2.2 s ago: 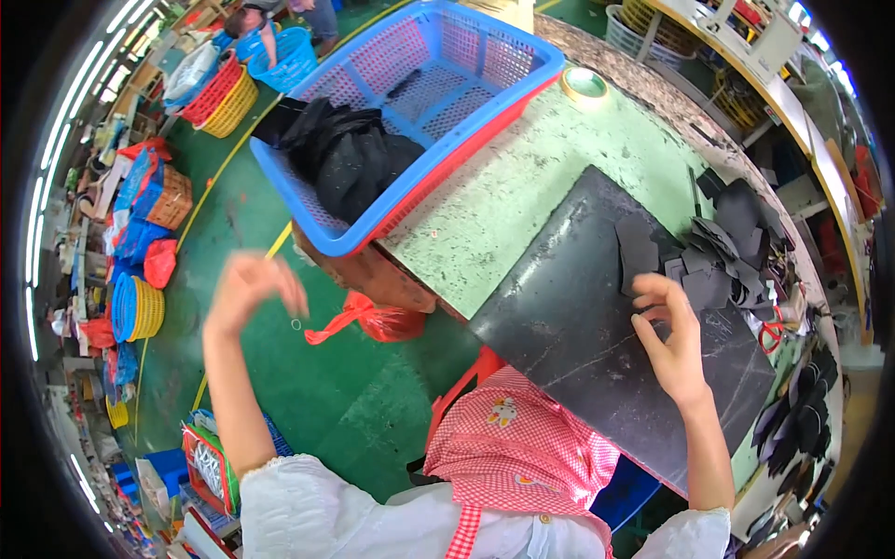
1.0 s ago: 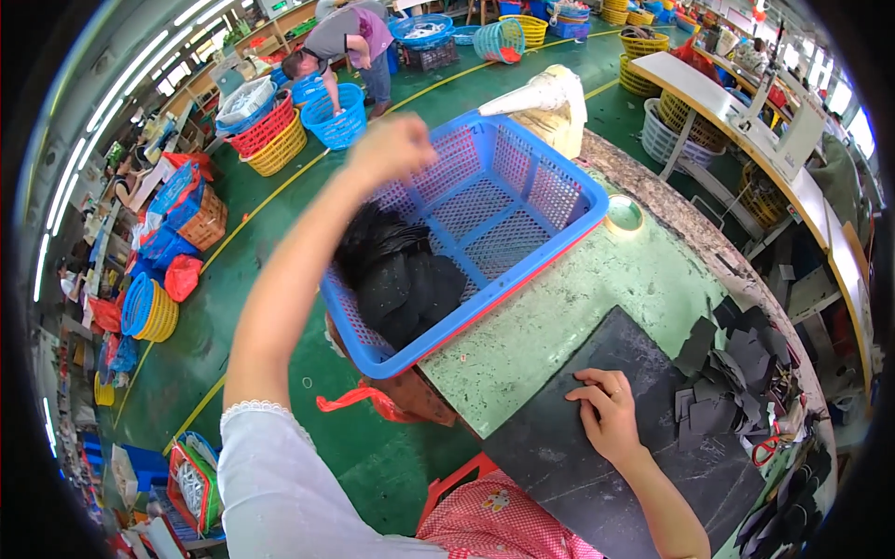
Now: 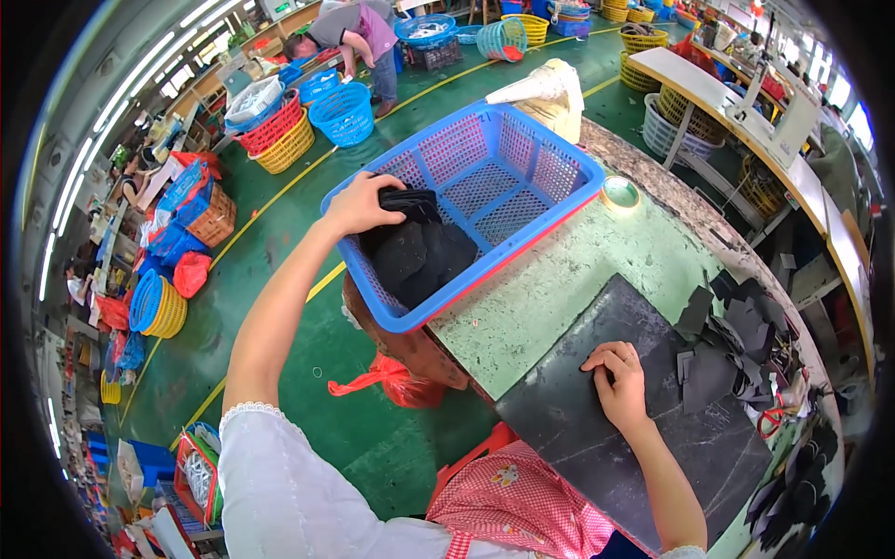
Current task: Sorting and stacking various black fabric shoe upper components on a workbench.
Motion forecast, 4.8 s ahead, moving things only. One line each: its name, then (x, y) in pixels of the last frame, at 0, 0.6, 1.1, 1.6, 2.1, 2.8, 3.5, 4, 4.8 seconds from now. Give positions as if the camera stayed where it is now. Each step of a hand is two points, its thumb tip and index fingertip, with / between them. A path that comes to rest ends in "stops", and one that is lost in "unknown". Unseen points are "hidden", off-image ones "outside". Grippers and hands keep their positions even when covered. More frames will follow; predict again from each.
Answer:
stack of black fabric pieces: (408, 207) (444, 127) (664, 302) (670, 294) (672, 286) (683, 287) stops
stack of black fabric pieces: (422, 260) (422, 260) (422, 260) (422, 260) (422, 260) (427, 255) (445, 258) (453, 268) (628, 300)
small bunch of black fabric pieces: hidden hidden (610, 298) (610, 298) (602, 292) (653, 360) (653, 357) (653, 357) hidden
left hand: (399, 219)/(398, 189) (417, 133)/(406, 89) (660, 374)/(697, 341) (596, 343)/(628, 343) (572, 295)/(576, 279) (389, 272)/(432, 210) (475, 224)/(460, 237) (467, 224)/(462, 255) (569, 221)/(613, 211)
right hand: (599, 369)/(590, 367) (616, 382)/(619, 360) (687, 277)/(668, 270) (682, 266)/(679, 247) (690, 282)/(704, 259) (638, 381)/(643, 358) (598, 387)/(587, 383) (483, 362)/(485, 328) (552, 413)/(546, 398)

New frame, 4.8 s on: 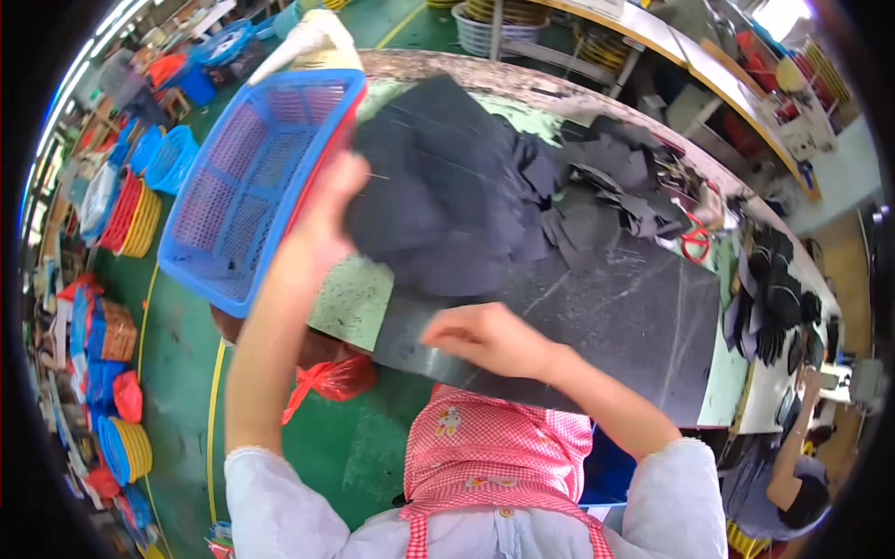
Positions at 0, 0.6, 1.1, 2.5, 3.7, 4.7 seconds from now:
stack of black fabric pieces: (436, 189) (517, 237) (533, 208) (528, 196) stops
small stack of grey fabric pieces: (585, 231) (639, 266) (688, 306) (699, 304) (686, 314) (682, 313)
left hand: (327, 146)/(385, 114) (526, 262)/(541, 214) (526, 275)/(554, 226) (530, 335)/(544, 300) (641, 372)/(669, 344) (646, 357)/(662, 327)
right hand: (435, 338)/(422, 326) (645, 265)/(651, 256) (710, 297)/(717, 286) (635, 317)/(634, 296) (721, 285)/(717, 284) (759, 285)/(754, 280)

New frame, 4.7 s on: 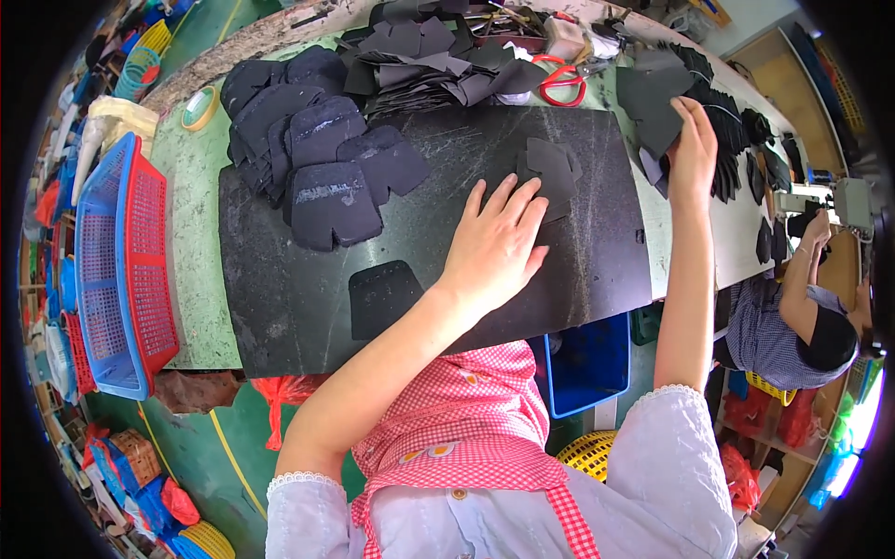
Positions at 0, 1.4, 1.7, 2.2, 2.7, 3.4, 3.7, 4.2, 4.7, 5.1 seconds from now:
small stack of grey fabric pieces: (551, 175) (519, 187) stops
black notched fabric piece: (385, 298) (385, 298) (385, 298) (385, 298) (385, 298) (385, 298) (363, 301) (318, 303) (249, 313) (249, 313)
grey notched fabric piece: (653, 101) (389, 193) (399, 228) (427, 290) (378, 281) (398, 310) (396, 306) (336, 306) (264, 305) (264, 305)
grey notched fabric piece: hidden (459, 209) (475, 165) (475, 165) (475, 165) (475, 165) (475, 165) (475, 165) (513, 153) (425, 216)
black notched fabric piece: (333, 204) (333, 204) (333, 204) (333, 204) (333, 204) (333, 204) (333, 204) (333, 204) (361, 198) (364, 199)
left hand: (537, 245)/(539, 202) (401, 244)/(412, 251) (409, 278)/(411, 283) (432, 303)/(440, 295) (378, 290)/(372, 283) (377, 317)/(365, 326) (377, 314)/(366, 327) (323, 325)/(287, 266) (384, 225)/(378, 216) (354, 195)/(356, 191)
right hand: (664, 104)/(655, 100) (479, 221)/(472, 199) (456, 236)/(444, 192) (428, 271)/(438, 270) (483, 208)/(497, 185) (428, 303)/(443, 312) (424, 300)/(443, 311) (454, 236)/(453, 208) (502, 173)/(509, 118) (436, 235)/(410, 202)

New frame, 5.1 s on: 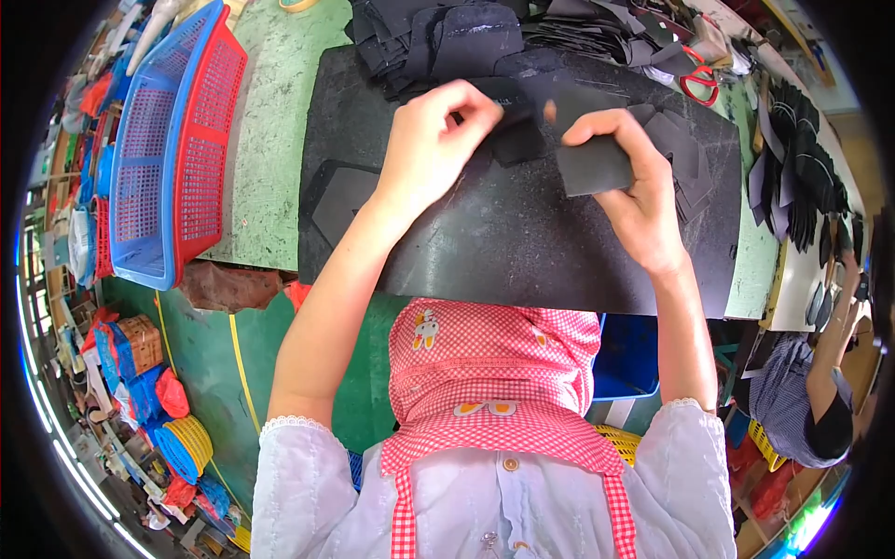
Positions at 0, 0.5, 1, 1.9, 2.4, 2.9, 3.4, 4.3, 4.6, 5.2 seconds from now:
grey notched fabric piece: (593, 157) (565, 148) (494, 239) (351, 176) (351, 176) (351, 176) (351, 176) (351, 176) hidden hidden
black notched fabric piece: (496, 119) (488, 228) (492, 223) (350, 173) (350, 173) (350, 173) (350, 173) (350, 173) hidden hidden
black notched fabric piece: hidden (501, 131) (501, 131) (501, 131) (506, 126) (425, 90) (492, 251) (494, 221) (373, 189) (349, 182)
grey notched fabric piece: hidden hidden (660, 133) (662, 131) (663, 137) (548, 149) (494, 192) (495, 235) (376, 195) (349, 188)
left hand: (490, 111)/(489, 108) (490, 256)/(484, 233) (464, 243)/(448, 251) (504, 170)/(511, 118) (516, 151)/(511, 133) (396, 88)/(399, 90) (480, 202)/(500, 191) (456, 237)/(453, 213) (360, 200)/(353, 138) (499, 134)/(495, 122)
right hand: (578, 180)/(568, 136) (553, 175)/(552, 166) (524, 238)/(539, 246) (680, 157)/(696, 134) (687, 156)/(702, 151) (559, 149)/(575, 155) (521, 209)/(543, 184) (525, 232)/(538, 210) (650, 172)/(666, 157) (672, 170)/(684, 152)

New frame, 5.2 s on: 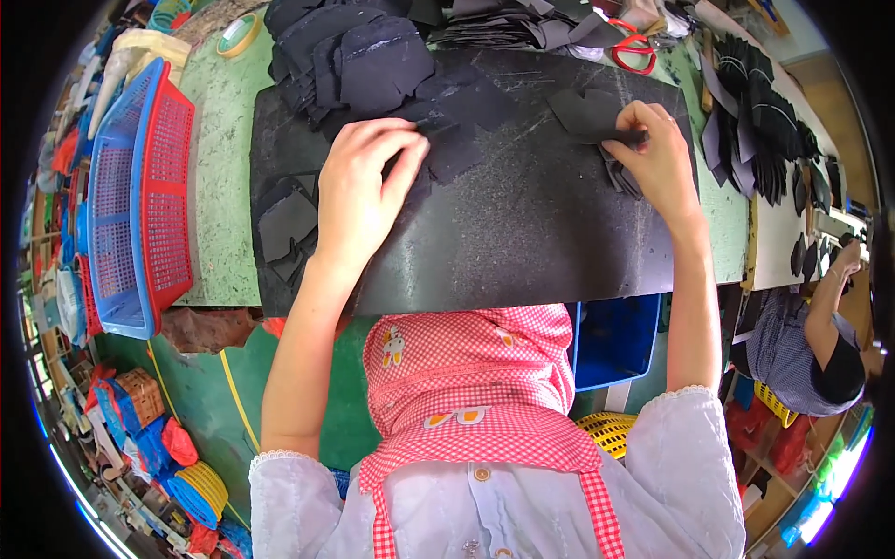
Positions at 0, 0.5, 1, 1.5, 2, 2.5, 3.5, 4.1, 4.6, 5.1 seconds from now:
small stack of grey fabric pieces: (620, 168) (620, 168) (620, 168) (620, 168) (620, 168) (620, 168) (620, 168) (620, 168) (620, 168) (627, 139)
black notched fabric piece: (420, 147) (331, 109) (442, 267) (451, 232) (384, 220) (298, 207) (298, 207) (298, 207) hidden hidden
grey notched fabric piece: (590, 115) (473, 144) (442, 225) (453, 245) (389, 230) (303, 212) (303, 212) (303, 212) hidden hidden
black notched fabric piece: hidden hidden (419, 151) (419, 151) (419, 151) (441, 146) (431, 228) (448, 246) (309, 214) (287, 215)
grey notched fabric piece: hidden (582, 113) (582, 113) (582, 113) (582, 113) (606, 119) (435, 253) (446, 261) (317, 222) (289, 222)
left hand: (418, 147)/(413, 136) (324, 143)/(320, 128) (412, 229)/(427, 221) (429, 244)/(413, 252) (366, 255)/(355, 194) (443, 170)/(441, 146) (412, 242)/(403, 262) (423, 254)/(406, 258) (315, 230)/(307, 181) (455, 174)/(455, 141)
right hand: (611, 145)/(621, 125) (456, 177)/(458, 150) (473, 225)/(485, 201) (484, 249)/(499, 257) (523, 208)/(522, 174) (620, 129)/(629, 120) (490, 230)/(476, 236) (483, 271)/(498, 263) (591, 160)/(606, 134) (619, 149)/(642, 123)

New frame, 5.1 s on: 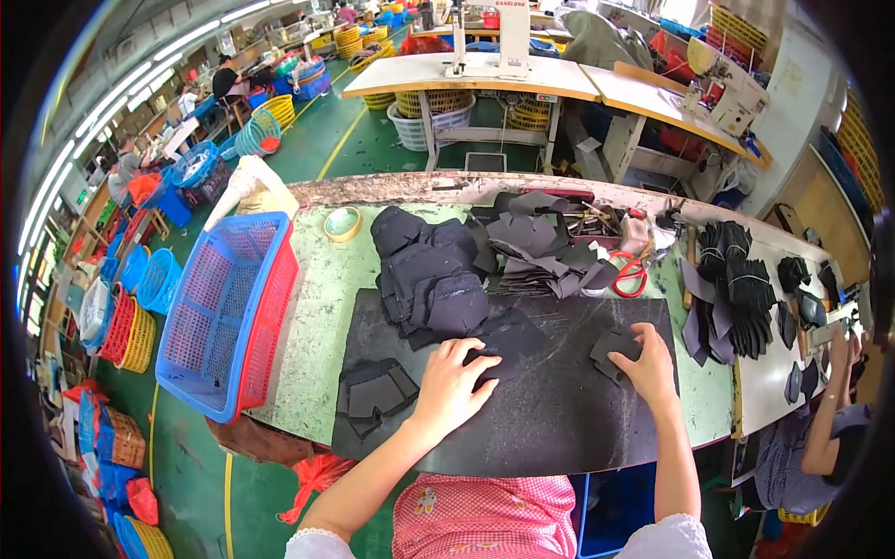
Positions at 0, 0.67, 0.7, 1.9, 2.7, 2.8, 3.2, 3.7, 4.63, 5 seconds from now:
small stack of grey fabric pieces: (614, 355) (596, 371) stops
black notched fabric piece: (482, 356) (482, 356) (482, 356) (433, 396) (485, 427) (484, 428) (484, 432) (380, 389) stops
grey notched fabric piece: hidden hidden hidden (513, 376) (481, 436) (481, 435) (483, 439) (396, 395) stops
black notched fabric piece: hidden hidden hidden (475, 366) (475, 366) (475, 366) (475, 366) (480, 356) (479, 396) (482, 445)
grey notched fabric piece: hidden hidden hidden (605, 375) (605, 375) (605, 375) (605, 375) (602, 373) (515, 395) (500, 421)
left hand: (494, 384)/(497, 362) (587, 387)/(596, 336) (583, 392)/(597, 338) (445, 379)/(444, 368) (468, 441)/(453, 449) (467, 443)/(453, 450) (459, 443)/(473, 403) (479, 382)/(476, 353) (462, 405)/(460, 392) (477, 428)/(467, 428)
right hand: (615, 359)/(633, 335) (606, 373)/(613, 332) (605, 378)/(611, 336) (515, 368)/(505, 362) (507, 438)/(516, 445) (506, 438)/(515, 445) (504, 438)/(505, 413) (606, 374)/(611, 356) (526, 403)/(531, 390) (506, 422)/(505, 421)

